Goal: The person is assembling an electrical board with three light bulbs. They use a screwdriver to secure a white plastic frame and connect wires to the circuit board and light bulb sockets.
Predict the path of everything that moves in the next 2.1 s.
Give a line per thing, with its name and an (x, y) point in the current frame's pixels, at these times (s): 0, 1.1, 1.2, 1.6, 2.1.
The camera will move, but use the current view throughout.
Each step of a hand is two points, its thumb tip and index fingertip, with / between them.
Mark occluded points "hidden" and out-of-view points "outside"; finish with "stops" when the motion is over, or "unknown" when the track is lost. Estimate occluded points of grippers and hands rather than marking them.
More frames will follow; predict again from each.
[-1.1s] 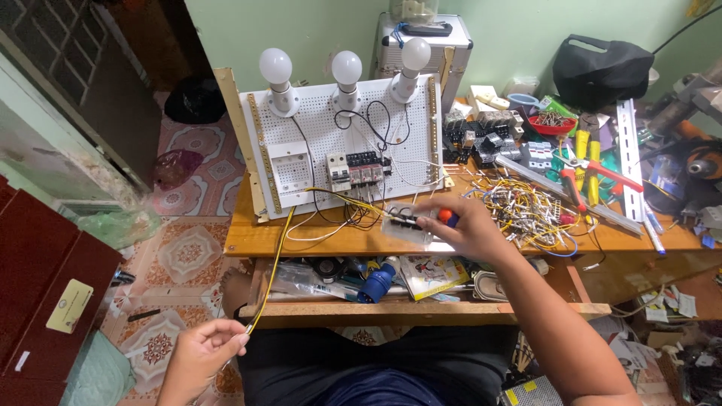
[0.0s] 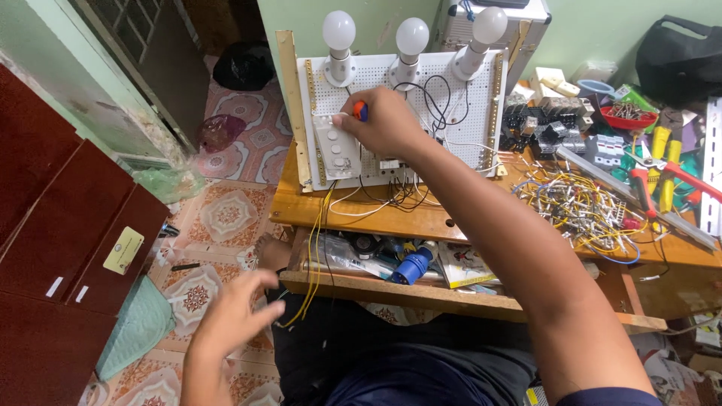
screwdriver with orange and blue handle: (361, 111) (401, 129) (423, 159) (568, 220) (546, 251)
left hand: (280, 306)/(278, 285) (361, 186)/(346, 125) (359, 185)/(346, 125) (360, 183)/(344, 126) (360, 180)/(341, 117)
right hand: (332, 118)/(347, 128) (379, 133)/(375, 125) (389, 163)/(387, 151) (539, 210)/(554, 180) (517, 239)/(522, 225)

